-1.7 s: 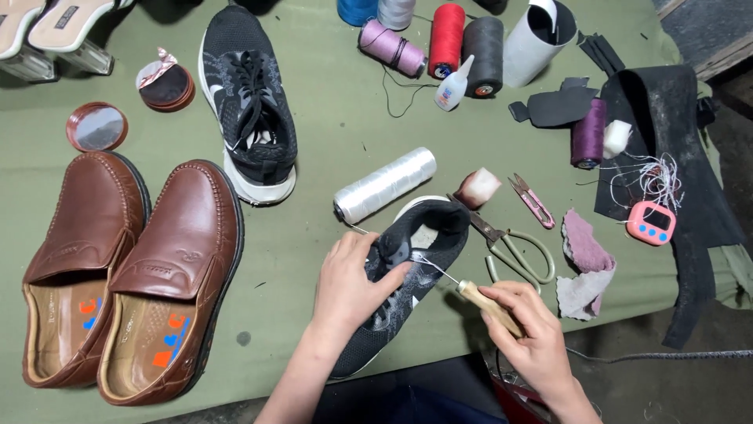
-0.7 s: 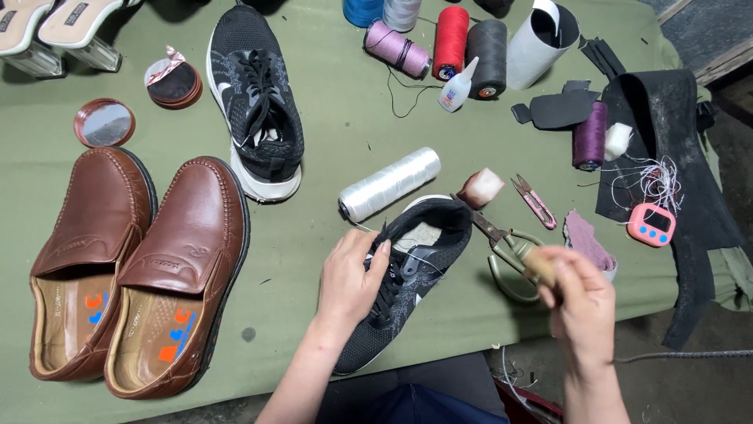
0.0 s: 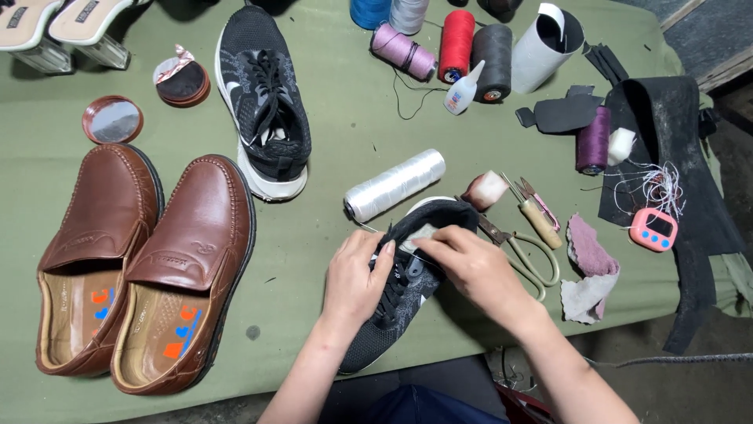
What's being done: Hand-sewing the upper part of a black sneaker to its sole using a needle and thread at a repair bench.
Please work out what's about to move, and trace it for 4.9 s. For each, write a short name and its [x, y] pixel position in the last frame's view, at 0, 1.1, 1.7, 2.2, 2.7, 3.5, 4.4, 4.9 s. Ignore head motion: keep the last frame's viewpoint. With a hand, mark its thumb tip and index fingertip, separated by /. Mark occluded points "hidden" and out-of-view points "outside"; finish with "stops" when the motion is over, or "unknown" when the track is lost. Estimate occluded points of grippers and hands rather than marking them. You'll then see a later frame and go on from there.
black sneaker with white sole: [402, 283] [403, 284] [402, 283] [405, 285] [404, 285] [393, 284] [412, 294] [414, 299]
strand of white sewing thread: [416, 254] [412, 250] [404, 259] [405, 250] [428, 242] [367, 245] [375, 249] [374, 253]
left hand: [392, 246]/[390, 238] [386, 244]/[386, 238] [389, 244]/[386, 238] [389, 245]/[386, 238] [390, 245]/[385, 239] [352, 226]/[345, 240] [338, 210]/[336, 230] [339, 215]/[337, 233]
right hand: [437, 252]/[419, 247] [413, 248]/[414, 253] [408, 268]/[407, 261] [420, 248]/[400, 250] [440, 235]/[425, 232] [447, 251]/[445, 263] [479, 243]/[476, 255] [475, 247]/[472, 259]

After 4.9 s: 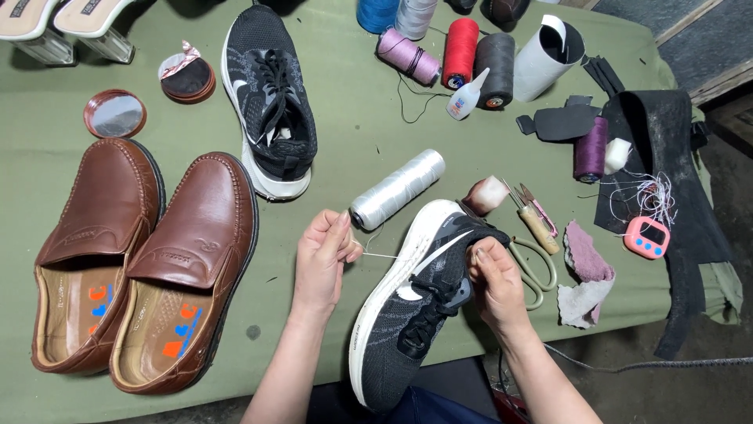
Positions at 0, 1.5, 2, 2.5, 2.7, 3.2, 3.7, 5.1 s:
strand of white sewing thread: [379, 254] [352, 269] [359, 264] [353, 265] [357, 268] [381, 236] [414, 251] [450, 249]
left hand: [346, 215]/[343, 233] [481, 345]/[493, 317] unknown
right hand: [478, 251]/[475, 262] [468, 242]/[461, 251] [472, 240]/[466, 248] [471, 241]/[466, 248] [475, 244]/[469, 251] [481, 251]/[472, 260] [485, 246]/[479, 255] [454, 243]/[446, 249]

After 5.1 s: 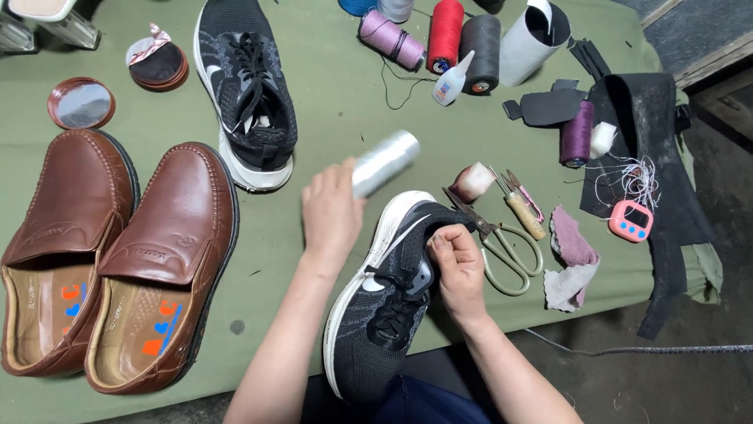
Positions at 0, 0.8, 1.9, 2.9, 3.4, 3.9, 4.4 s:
black sneaker with white sole: [392, 292] [395, 284] [383, 283] [388, 286] [383, 293] [378, 296] [376, 295]
wooden-handled awl: [522, 213] [522, 213] [543, 209] [444, 283] [424, 276] [413, 274] [406, 269]
large spool of white thread: [379, 166] [374, 184] stops
strand of white sewing thread: [437, 239] [427, 242] [308, 224] stops
left hand: [361, 203]/[347, 161] [382, 277]/[379, 230] [351, 266]/[371, 250] [367, 280]/[368, 264] [369, 269]/[363, 281] [359, 268]/[355, 278] [360, 267]/[354, 279]
right hand: [439, 233]/[431, 240] [458, 234]/[453, 237] [535, 215]/[542, 207] [444, 295]/[441, 278] [426, 290]/[419, 269] [412, 287]/[411, 268] [407, 284]/[404, 263]

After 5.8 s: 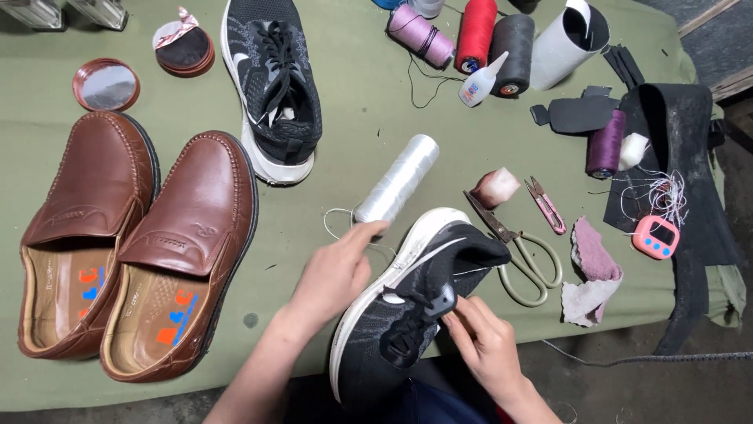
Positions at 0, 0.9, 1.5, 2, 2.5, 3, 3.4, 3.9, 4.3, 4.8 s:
black sneaker with white sole: [412, 300] [423, 301] [398, 268] [403, 267] [401, 266] [386, 262] [395, 275] [409, 269] [406, 275] [404, 276]
wooden-handled awl: [456, 313] [466, 330] [431, 315] [432, 315] [434, 308] [444, 312] [492, 312] [527, 243] [518, 222] [518, 222]
red and white wax block: [495, 188] [495, 188] [495, 188] [495, 188] [495, 188] [495, 188] [495, 188] [485, 171] [474, 166] [474, 166]
strand of white sewing thread: [379, 246] [385, 279] [326, 226] [326, 226] [326, 226] [326, 226] [326, 226] [402, 229] [460, 230] [426, 245]
left hand: [360, 263]/[386, 229] [386, 277]/[382, 285] [372, 248]/[374, 232] [391, 268]/[388, 247] [411, 283]/[387, 240] [376, 263]/[362, 229] [374, 269]/[374, 242] [424, 265]/[398, 217] [388, 246]/[389, 223] [386, 246]/[384, 224]
right hand: [446, 318]/[445, 299] [447, 323]/[449, 313] [422, 298]/[419, 301] [424, 300]/[418, 300] [427, 305]/[420, 295] [440, 316]/[445, 298] [482, 316]/[495, 297] [503, 279]/[522, 251] [426, 263]/[421, 251] [417, 262]/[419, 252]

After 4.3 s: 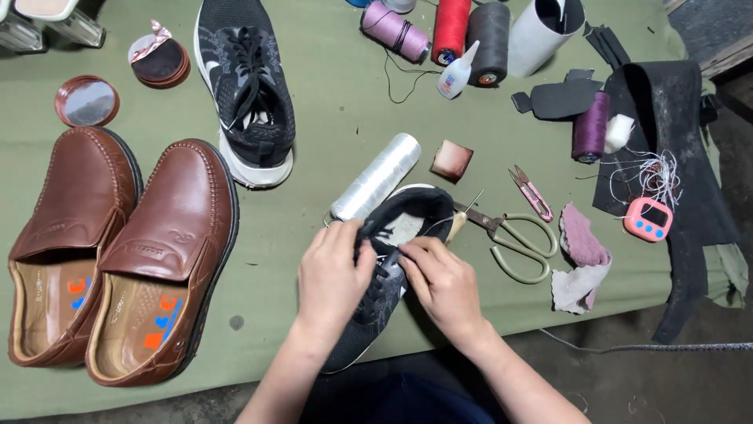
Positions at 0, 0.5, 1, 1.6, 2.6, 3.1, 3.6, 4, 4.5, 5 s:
strand of white sewing thread: [433, 226] [401, 242] [401, 236] [400, 219] [402, 228] [414, 227] [408, 232] [407, 235] [396, 240] [421, 243]
left hand: [364, 246]/[363, 223] [361, 246]/[356, 224] [380, 244]/[382, 235] [385, 250]/[379, 242] [381, 241]/[401, 228] [384, 243]/[407, 230] [404, 237]/[399, 233] [397, 246]/[391, 246] [348, 227]/[380, 204] [358, 248]/[368, 242]
right hand: [402, 261]/[397, 249] [394, 260]/[397, 250] [400, 242]/[401, 243] [424, 242]/[414, 226] [413, 229]/[413, 233] [424, 228]/[421, 231] [418, 226]/[413, 229] [420, 232]/[413, 218] [421, 225]/[400, 236] [457, 224]/[448, 255]

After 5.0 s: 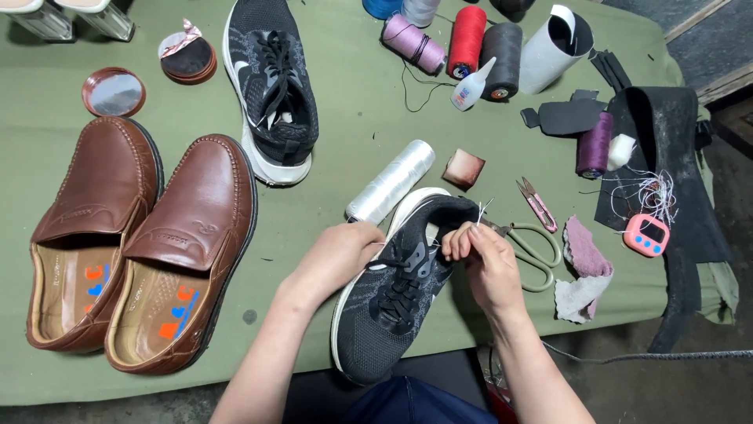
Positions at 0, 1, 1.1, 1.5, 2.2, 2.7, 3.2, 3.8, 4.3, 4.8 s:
black sneaker with white sole: [402, 283] [418, 287] [417, 290] [416, 292] [411, 296] [405, 287] [390, 237] [383, 242] stops
strand of white sewing thread: [438, 245] [366, 240] [365, 242] [360, 247] [357, 244] [345, 244] [323, 216] [323, 216] [323, 216] hidden
left hand: [375, 247]/[385, 242] [308, 195]/[309, 208] [307, 195]/[309, 208] [308, 201]/[305, 215] [294, 199]/[294, 213] [400, 312]/[375, 251] [384, 249]/[367, 198] [365, 234]/[355, 199] [384, 229]/[362, 199] [360, 210]/[353, 192]
right hand: [474, 228]/[464, 257] [473, 245]/[474, 271] [472, 246]/[472, 272] [476, 247]/[477, 271] [475, 243]/[477, 274] [442, 239]/[450, 266] [417, 196]/[412, 198] [390, 215]/[388, 213] [386, 231]/[390, 243] [389, 233]/[385, 241]

